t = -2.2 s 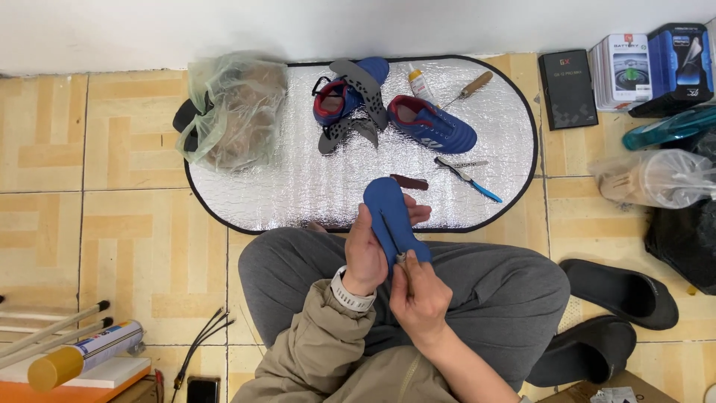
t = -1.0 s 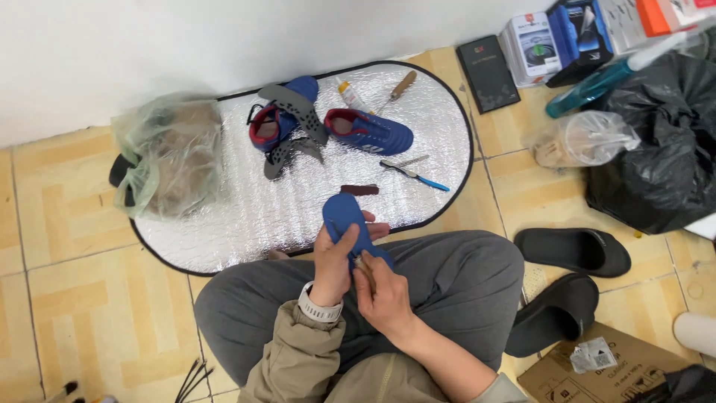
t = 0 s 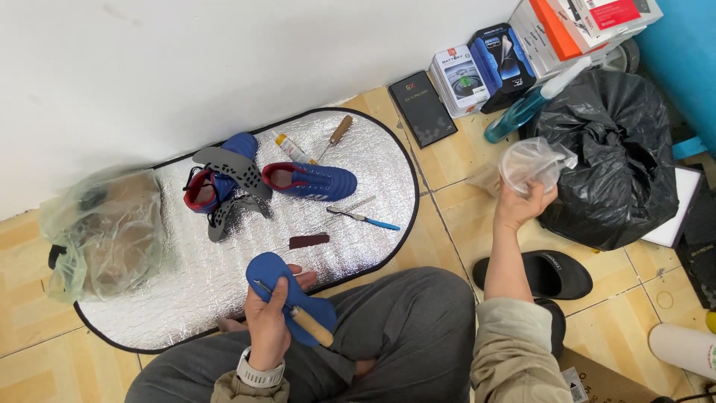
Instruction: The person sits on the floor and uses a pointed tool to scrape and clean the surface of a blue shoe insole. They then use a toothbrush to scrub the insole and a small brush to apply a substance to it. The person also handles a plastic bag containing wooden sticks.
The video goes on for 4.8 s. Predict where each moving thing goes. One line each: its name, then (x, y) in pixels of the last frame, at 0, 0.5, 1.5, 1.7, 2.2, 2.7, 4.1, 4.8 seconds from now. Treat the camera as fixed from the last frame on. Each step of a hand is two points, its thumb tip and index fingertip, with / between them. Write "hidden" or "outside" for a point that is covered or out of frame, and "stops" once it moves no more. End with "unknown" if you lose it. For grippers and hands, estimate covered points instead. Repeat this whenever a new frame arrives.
blue shoe insole: (290, 296) (291, 303) (289, 314) stops
pointed tool with pale wooden handle: (296, 313) (297, 319) (293, 328) stops
lidded plastic cup in a clear bag: (526, 168) (530, 273) outside outside outside outside outside outside
left hand: (282, 281)/(285, 267) (282, 286)/(283, 272) (275, 293)/(277, 282) (274, 293)/(276, 281) (273, 295)/(273, 282) (272, 294)/(271, 282) (275, 297)/(275, 284) (274, 297)/(277, 285)
right hand: (502, 171)/(523, 183) (495, 279)/(531, 287) outside outside/(516, 377) outside outside outside outside

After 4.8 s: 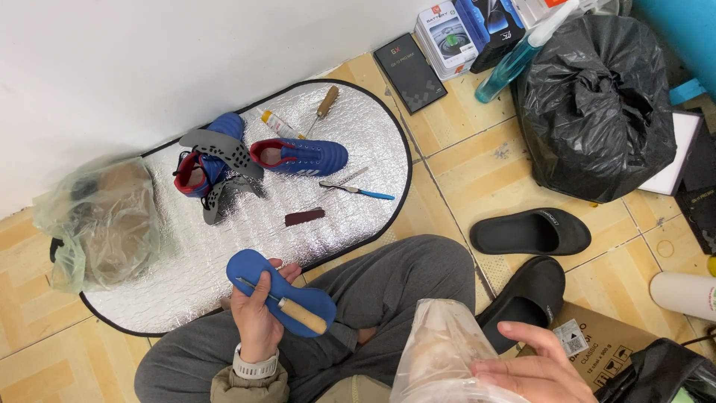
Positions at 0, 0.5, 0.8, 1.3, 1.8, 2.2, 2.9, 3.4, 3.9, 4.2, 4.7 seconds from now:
blue shoe insole: (280, 293) (278, 293) (279, 292) (281, 290) (284, 288) (268, 286) (264, 294) (206, 324) (175, 319) (162, 304) (164, 317)
pointed tool with pale wooden handle: (283, 303) (282, 304) (283, 303) (286, 302) (286, 297) (272, 296) (269, 305) (225, 342) (228, 307) (197, 291) (157, 279)
lidded plastic cup in a clear bag: (445, 358) (445, 356) (443, 357) (449, 354) (476, 277) (499, 117) (477, 157) stops
left hand: (263, 274)/(266, 263) (262, 274)/(262, 263) (263, 274)/(263, 263) (264, 273)/(265, 261) (265, 269)/(269, 260) (253, 269)/(256, 259) (250, 277)/(258, 262) (202, 311)/(196, 282) (96, 303)/(156, 265) (71, 267)/(130, 216) (90, 284)/(161, 233)
right hand: (491, 398)/(482, 380) (491, 398)/(482, 378) (489, 398)/(481, 380) (487, 387)/(482, 365) (533, 279)/(523, 278) (488, 141)/(516, 138) (442, 255)/(449, 245) (240, 355)/(229, 327) (228, 325)/(231, 307) (206, 302)/(186, 288) (153, 279)/(136, 277)

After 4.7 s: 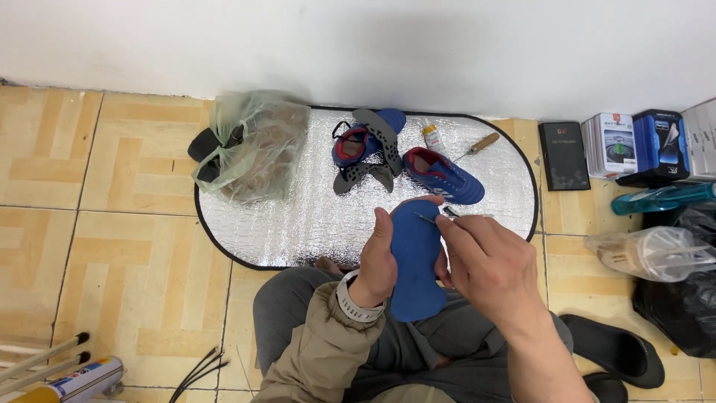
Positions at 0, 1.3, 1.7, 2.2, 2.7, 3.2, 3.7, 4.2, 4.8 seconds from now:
blue shoe insole: (416, 262) (411, 274) (410, 275) (411, 276) (411, 277) (414, 277) (410, 281) stops
pointed tool with pale wooden handle: (456, 232) (459, 254) (441, 266) (440, 266) (443, 266) (450, 262) (440, 264) (442, 262) (438, 269)
left hand: (374, 207)/(438, 194) (384, 232)/(423, 202) (386, 237)/(422, 204) (387, 239)/(421, 206) (388, 243)/(419, 209) (387, 245)/(418, 211) (382, 247)/(413, 211) (383, 253)/(410, 214) (381, 255)/(411, 216)
right hand: (450, 230)/(435, 222) (438, 264)/(431, 247) (439, 267)/(427, 251) (435, 265)/(426, 252) (439, 268)/(428, 251) (444, 265)/(433, 247) (434, 265)/(426, 249) stops

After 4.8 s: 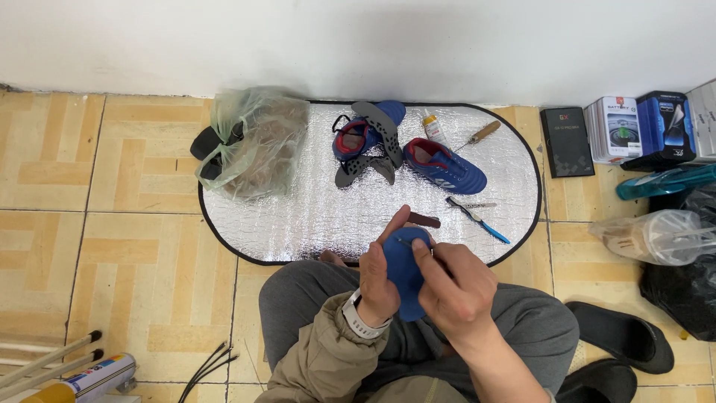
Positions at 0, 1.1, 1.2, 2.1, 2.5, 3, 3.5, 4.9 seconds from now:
blue shoe insole: (406, 273) (410, 268) (407, 268) (390, 261) (389, 261) (390, 261) (389, 262) (490, 181)
pointed tool with pale wooden handle: (434, 259) (448, 257) (439, 264) (416, 262) (419, 273) (419, 272) (418, 265) (545, 155)
left hand: (377, 247)/(407, 208) (373, 252)/(410, 212) (370, 252)/(407, 212) (357, 256)/(390, 204) (356, 257)/(385, 206) (353, 253)/(386, 203) (357, 252)/(390, 203) (497, 114)/(531, 132)
right hand: (426, 259)/(418, 244) (446, 253)/(423, 241) (441, 265)/(433, 250) (414, 265)/(407, 251) (406, 271)/(400, 257) (402, 274)/(396, 260) (413, 267)/(405, 254) (541, 162)/(526, 143)

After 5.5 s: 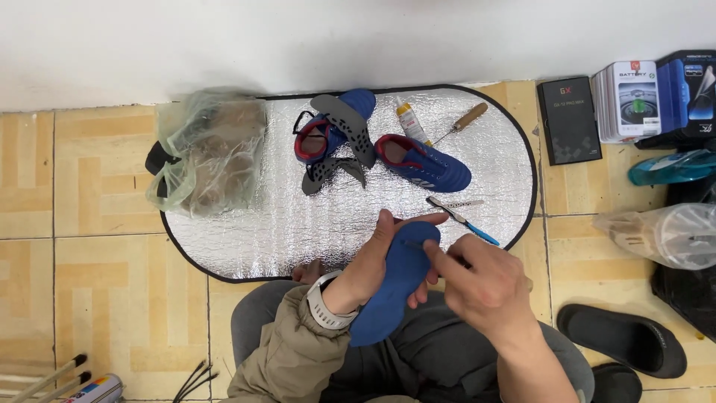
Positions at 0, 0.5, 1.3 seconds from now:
blue shoe insole: (396, 283) (389, 292) (384, 296)
left hand: (377, 208)/(444, 217) (357, 224)/(427, 224) (353, 226)/(423, 227)
right hand: (450, 266)/(430, 248) (456, 248)/(426, 254) (444, 259)/(424, 261)

